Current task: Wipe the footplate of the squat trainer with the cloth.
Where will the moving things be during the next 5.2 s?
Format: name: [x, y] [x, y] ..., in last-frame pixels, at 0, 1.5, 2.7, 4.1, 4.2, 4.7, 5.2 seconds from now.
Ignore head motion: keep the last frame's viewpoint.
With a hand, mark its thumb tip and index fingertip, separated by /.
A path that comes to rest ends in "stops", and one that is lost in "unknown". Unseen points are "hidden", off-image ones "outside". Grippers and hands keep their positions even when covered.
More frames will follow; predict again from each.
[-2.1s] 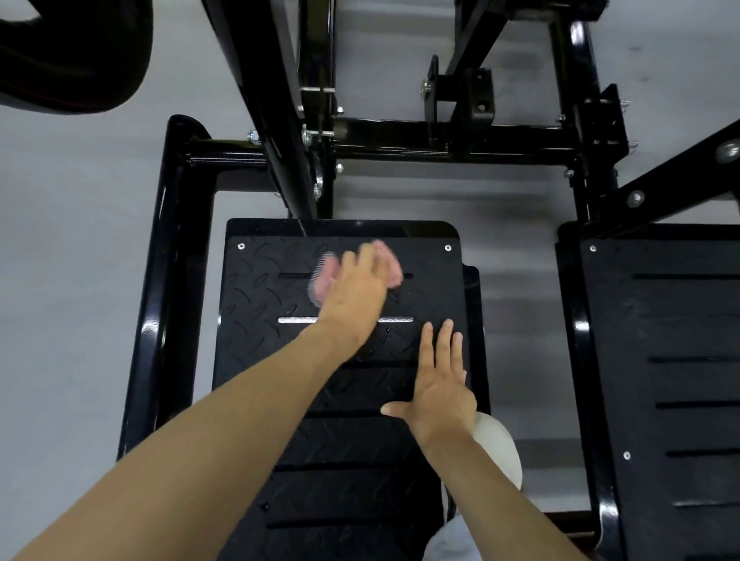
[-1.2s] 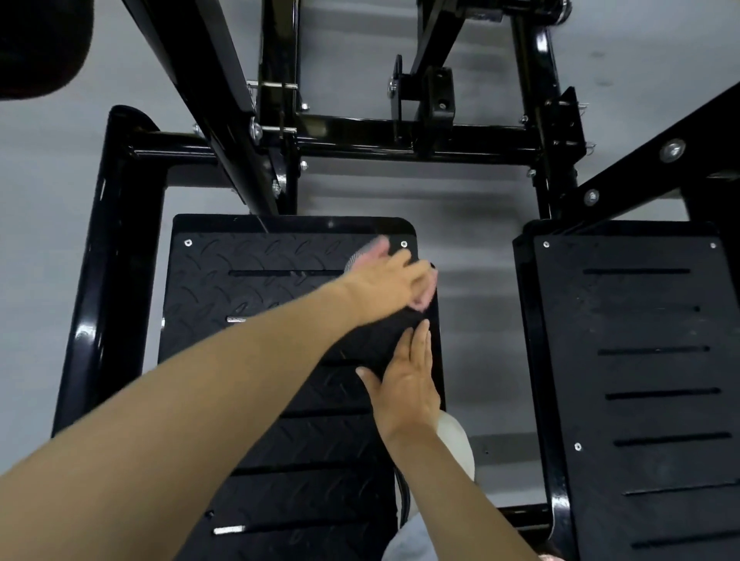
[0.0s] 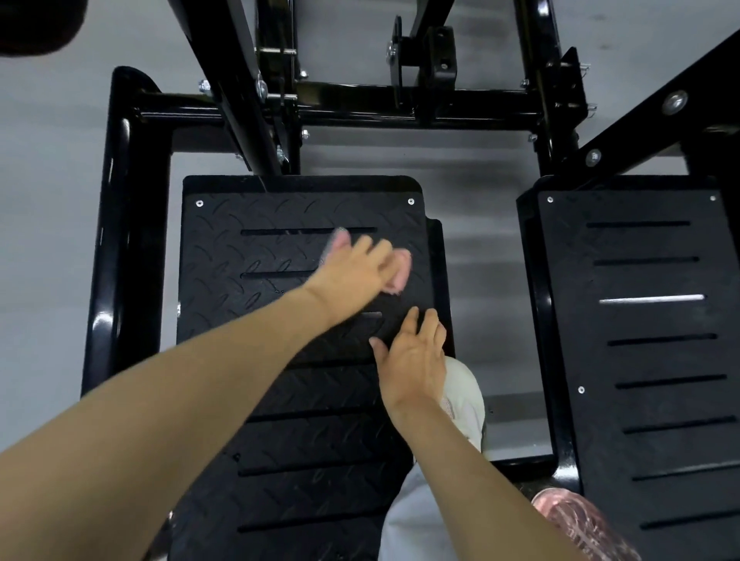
pink cloth: [367, 260] [283, 281] [250, 207] [369, 226] [370, 245] [369, 298] [339, 322]
left hand: [361, 282]/[396, 242] [291, 303]/[324, 256] [260, 232]/[264, 194] [363, 249]/[400, 213] [366, 270]/[400, 226] [369, 321]/[400, 285] [322, 355]/[362, 309]
right hand: [375, 331]/[420, 298] [320, 345]/[377, 285] [334, 323]/[376, 281] [452, 338]/[441, 324] [461, 337]/[455, 315] [438, 336]/[443, 300] [374, 339]/[420, 302]

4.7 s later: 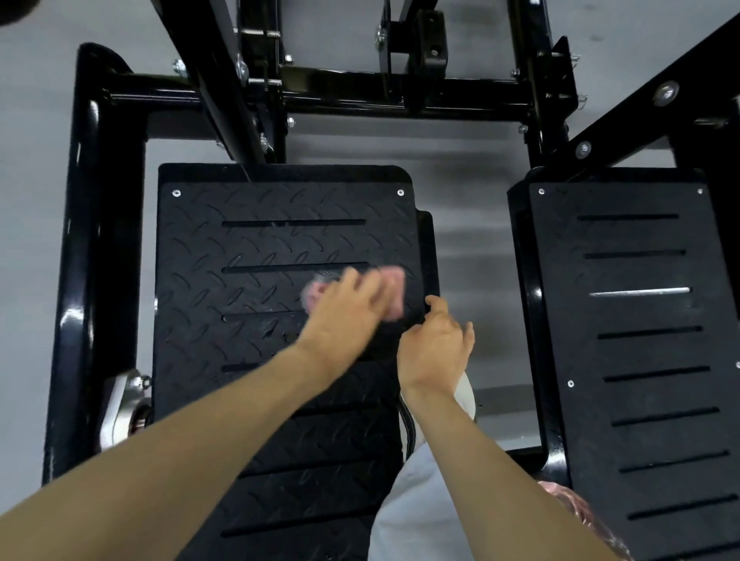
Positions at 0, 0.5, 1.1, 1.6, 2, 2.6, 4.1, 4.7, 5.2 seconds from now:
pink cloth: [357, 293] [327, 317] [246, 281] [185, 270] [194, 299] [166, 332] [237, 422] [298, 381] [279, 348]
left hand: [358, 316]/[390, 278] [309, 352]/[350, 304] [231, 314]/[271, 260] [184, 301]/[206, 239] [171, 319]/[232, 272] [164, 360]/[194, 298] [216, 454]/[268, 397] [280, 389]/[323, 345] [284, 358]/[312, 325]
right hand: [429, 331]/[433, 294] [363, 335]/[411, 296] [338, 344]/[411, 298] [337, 345]/[410, 298] [337, 345]/[410, 298] [322, 354]/[375, 319] [328, 487]/[394, 402] [341, 484]/[395, 399] [332, 458]/[389, 386]

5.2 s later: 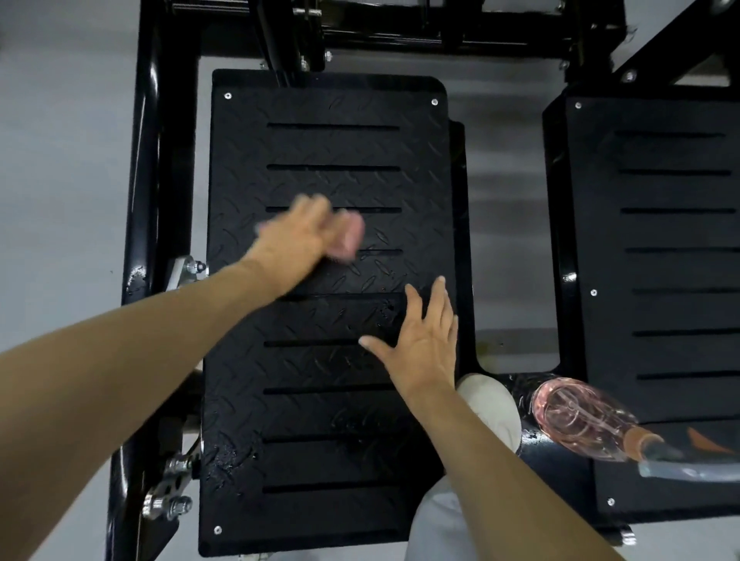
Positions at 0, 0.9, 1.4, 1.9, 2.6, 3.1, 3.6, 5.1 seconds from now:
pink cloth: [318, 234] [409, 261] [425, 240] [411, 230] [439, 262] [402, 314] [383, 305] [295, 367]
left hand: [323, 243]/[349, 216] [414, 267]/[435, 257] [444, 248]/[451, 239] [399, 233]/[437, 228] [417, 268]/[468, 265] [365, 326]/[407, 321] [368, 318]/[415, 287] [279, 385]/[321, 339]
right hand: [362, 332]/[417, 276] [405, 296]/[476, 260] [465, 294]/[483, 266] [464, 291]/[470, 260] [477, 308]/[495, 284] [468, 318]/[480, 283] [426, 329]/[462, 281] [381, 339]/[435, 305]

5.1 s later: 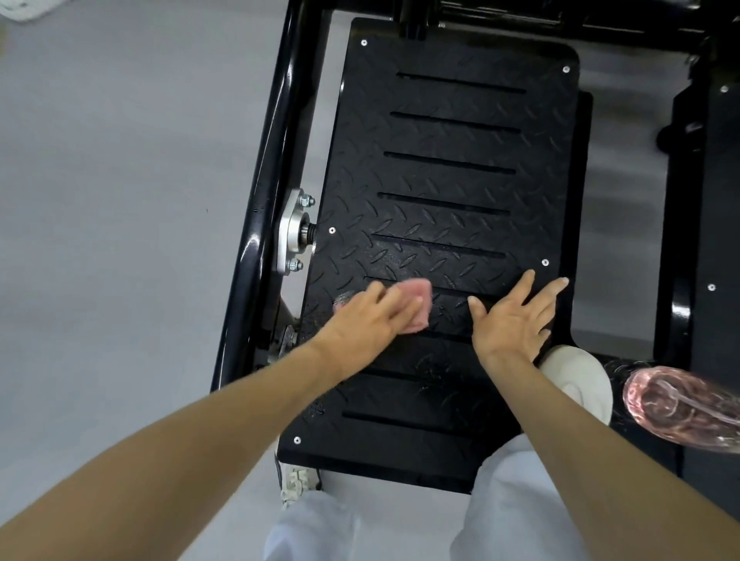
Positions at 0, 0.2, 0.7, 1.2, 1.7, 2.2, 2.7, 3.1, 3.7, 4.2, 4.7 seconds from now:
pink cloth: [391, 305] [352, 245] [386, 250] [432, 247] [497, 268] [528, 303] [484, 302] [407, 344] [351, 326] [417, 339] [506, 349]
left hand: [372, 320]/[421, 282] [333, 275]/[369, 226] [377, 281]/[402, 225] [425, 271]/[456, 219] [488, 288]/[535, 259] [516, 301]/[579, 299] [458, 307]/[521, 294] [391, 352]/[447, 336] [319, 339]/[378, 304] [404, 356]/[438, 311] [482, 360]/[540, 332]
right hand: [474, 296]/[537, 271] [472, 298]/[537, 274] [510, 303]/[556, 279] [537, 330]/[572, 274] [552, 324]/[582, 280] [578, 321]/[615, 288] [556, 328]/[595, 284] [462, 405]/[529, 329] [461, 400]/[527, 326] [502, 403]/[551, 354] [537, 405]/[575, 363]

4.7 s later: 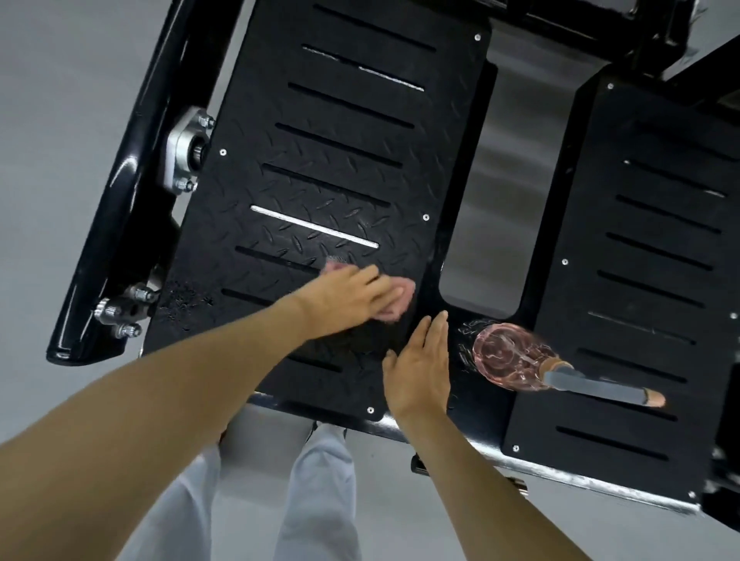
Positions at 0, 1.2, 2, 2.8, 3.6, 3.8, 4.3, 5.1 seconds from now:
pink cloth: [375, 290] [328, 288] [288, 299] [263, 251] [382, 297] [359, 278] [265, 308] [222, 317]
left hand: [353, 299]/[405, 277] [322, 312]/[346, 261] [264, 316]/[314, 279] [248, 274]/[273, 216] [355, 301]/[411, 285] [344, 305]/[378, 259] [246, 353]/[266, 295] [214, 366]/[229, 299]
right hand: [394, 344]/[435, 311] [369, 366]/[419, 328] [339, 358]/[385, 318] [349, 358]/[393, 318] [401, 400]/[425, 360] [400, 412]/[425, 373] [373, 411]/[403, 365] [338, 378]/[355, 321]

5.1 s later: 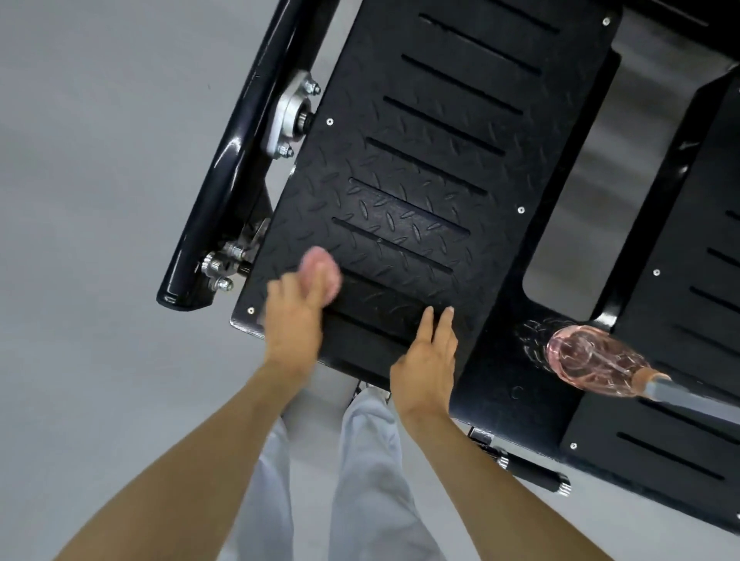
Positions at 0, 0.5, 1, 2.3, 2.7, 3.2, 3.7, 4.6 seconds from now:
pink cloth: [309, 283] [279, 251] [259, 265] [357, 336] [452, 376] [414, 418] [303, 373] [282, 357]
left hand: [297, 328]/[317, 267] [276, 278]/[293, 225] [233, 299]/[265, 252] [338, 358]/[361, 311] [445, 386]/[472, 353] [394, 455]/[426, 418] [281, 426]/[306, 363] [242, 390]/[294, 347]
right hand: [415, 356]/[436, 304] [399, 359]/[431, 311] [386, 391]/[426, 350] [462, 439]/[487, 399] [476, 445]/[501, 404] [462, 440]/[489, 402] [431, 422]/[461, 386] [406, 412]/[420, 358]

